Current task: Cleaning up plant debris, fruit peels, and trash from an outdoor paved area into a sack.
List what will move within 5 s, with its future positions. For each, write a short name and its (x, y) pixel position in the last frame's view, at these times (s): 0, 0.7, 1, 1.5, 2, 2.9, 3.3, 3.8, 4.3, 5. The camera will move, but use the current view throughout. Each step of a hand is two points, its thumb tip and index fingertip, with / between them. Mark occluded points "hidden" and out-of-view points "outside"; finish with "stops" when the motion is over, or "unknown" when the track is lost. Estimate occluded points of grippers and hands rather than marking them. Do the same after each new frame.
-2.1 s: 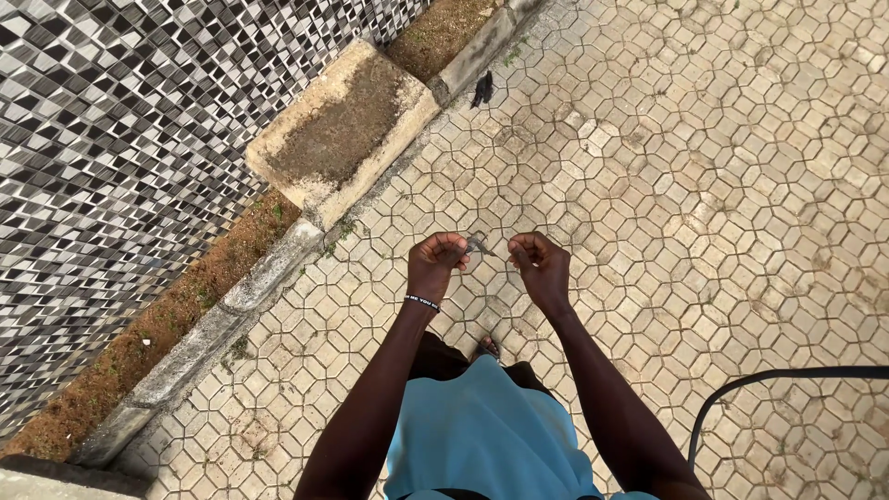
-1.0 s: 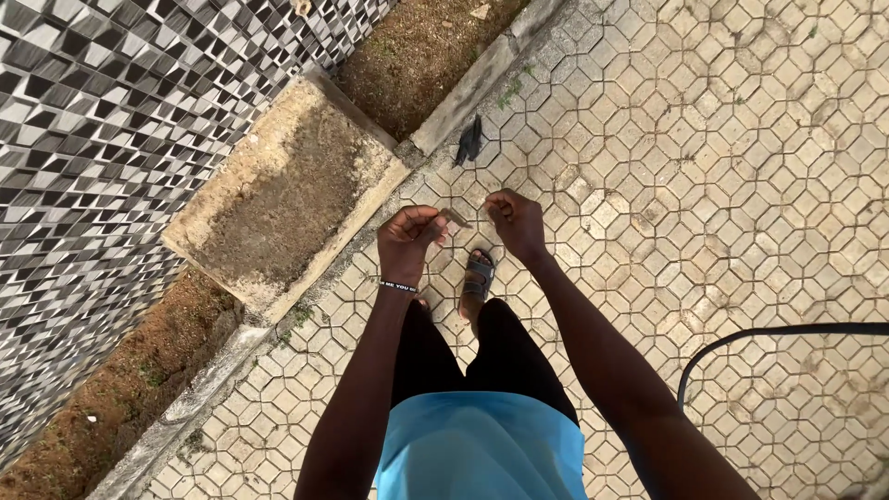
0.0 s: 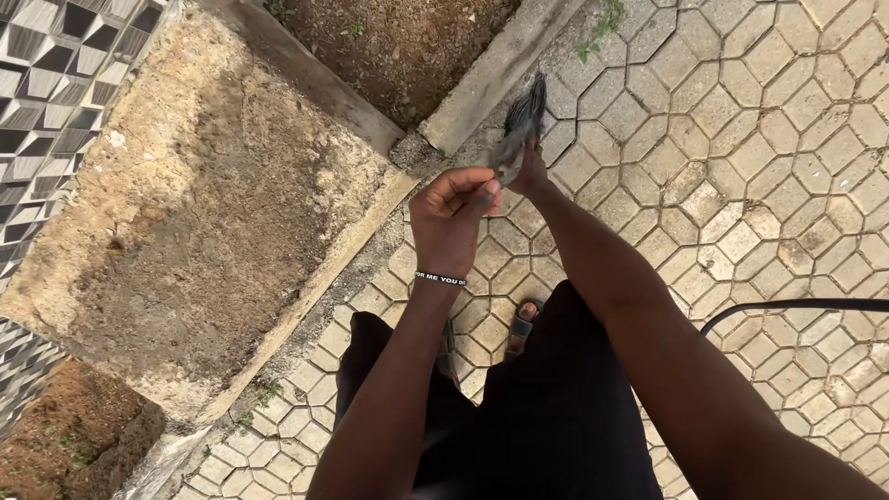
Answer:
dry brown leaf: (508, 150) (465, 296) hidden hidden hidden hidden hidden hidden hidden hidden
black plastic scrap: (528, 111) (608, 245) hidden hidden hidden outside outside outside outside outside
left hand: (493, 182)/(487, 168) (452, 318)/(441, 282) unknown
right hand: (494, 169)/(501, 146) (584, 419)/(612, 320) unknown

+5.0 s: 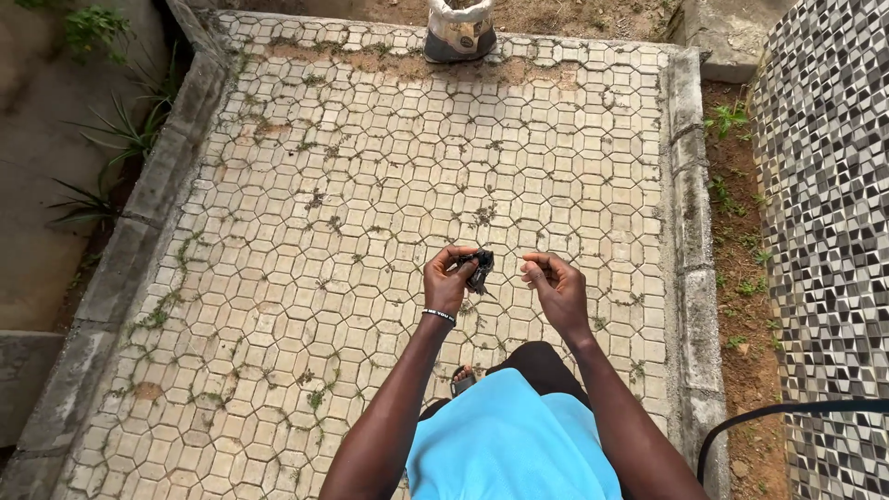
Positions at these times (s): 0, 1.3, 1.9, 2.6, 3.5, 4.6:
black plastic scrap: (478, 268) outside outside hidden hidden hidden
left hand: (476, 263)/(473, 253) outside outside outside outside outside
right hand: (528, 263)/(523, 256) outside outside outside outside outside

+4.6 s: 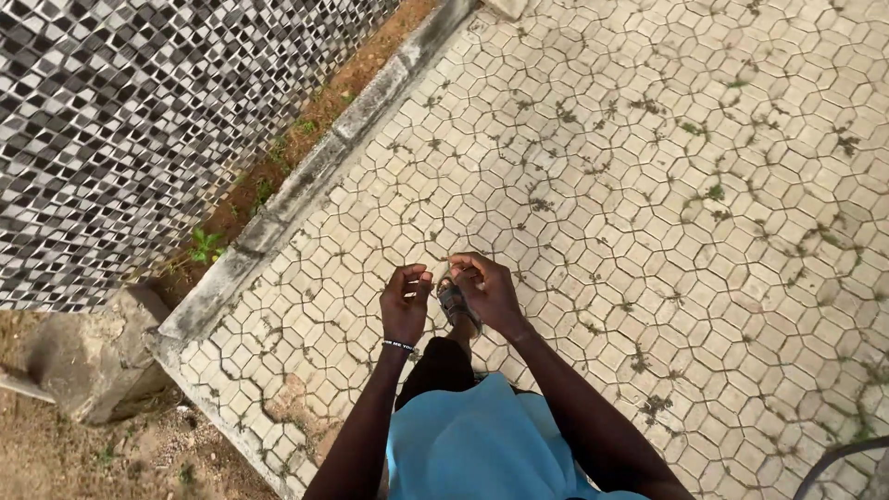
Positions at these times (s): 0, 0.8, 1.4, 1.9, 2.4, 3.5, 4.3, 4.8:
left hand: (429, 275)/(425, 270) (560, 36)/(558, 37) outside outside (448, 24)/(445, 22) (443, 31)/(439, 28) outside outside
right hand: (453, 272)/(452, 260) (571, 40)/(571, 36) outside outside (463, 28)/(463, 15) (469, 23)/(472, 8) outside (440, 10)/(437, 7)

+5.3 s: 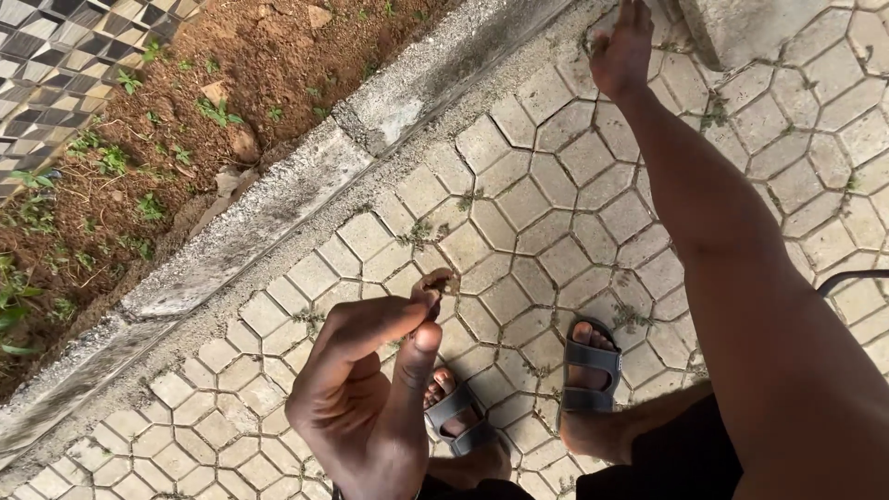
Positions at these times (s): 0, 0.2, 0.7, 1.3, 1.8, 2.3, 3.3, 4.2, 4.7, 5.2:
curled dark brown peel: (439, 285) (454, 288) (504, 218) (397, 430) hidden hidden hidden outside outside outside
small tan dried plant scrap: hidden hidden (604, 8) outside hidden hidden hidden outside outside hidden
left hand: (435, 329)/(423, 318) (443, 318)/(431, 304) (499, 254)/(495, 233) outside/(380, 485) unknown
right hand: (605, 34)/outside outside outside outside unknown

